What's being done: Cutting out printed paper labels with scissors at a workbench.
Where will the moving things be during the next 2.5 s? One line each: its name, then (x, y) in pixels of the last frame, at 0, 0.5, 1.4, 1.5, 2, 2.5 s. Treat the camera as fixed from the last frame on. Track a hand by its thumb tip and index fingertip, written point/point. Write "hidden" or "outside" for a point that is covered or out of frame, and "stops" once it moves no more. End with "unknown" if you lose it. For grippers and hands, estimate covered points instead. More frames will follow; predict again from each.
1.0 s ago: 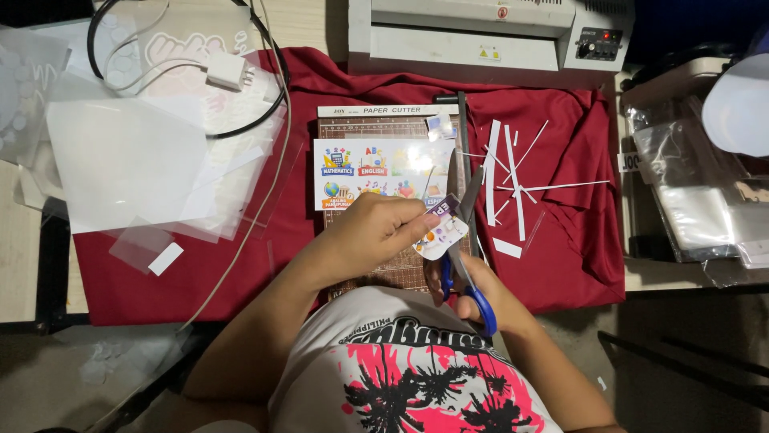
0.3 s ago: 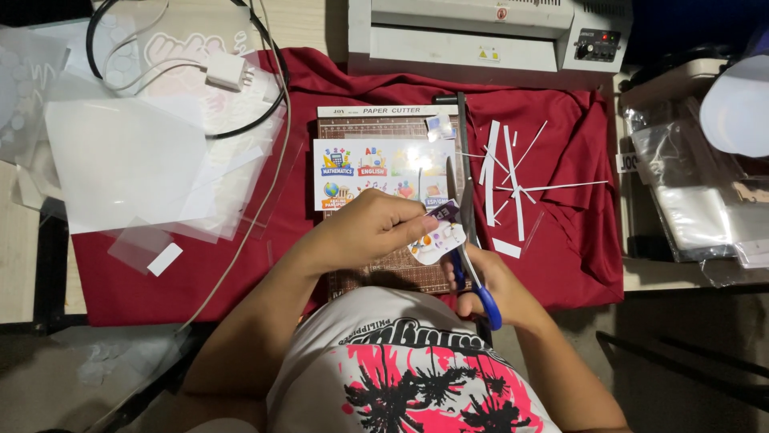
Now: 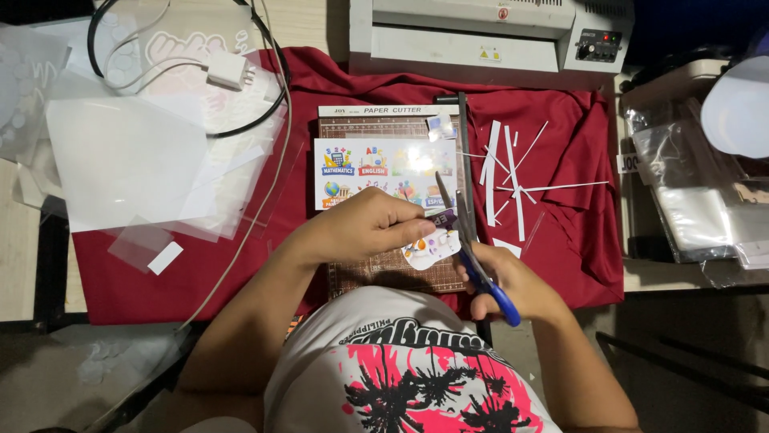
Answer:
blue-handled scissors: (469, 249) (470, 248) (466, 249) (465, 249) (450, 239) (486, 179)
small printed label with purple banner: (433, 243) (429, 243) (432, 247) (430, 247) (413, 210) (422, 201)
left hand: (427, 231)/(410, 239) (426, 232)/(407, 241) (430, 237)/(406, 245) (428, 235)/(405, 245) (408, 208)/(397, 226) (421, 207)/(426, 218)
right hand: (480, 318)/(463, 275) (480, 313)/(471, 270) (481, 317)/(462, 279) (477, 317)/(464, 278) (445, 288)/(441, 265) (440, 209)/(448, 202)

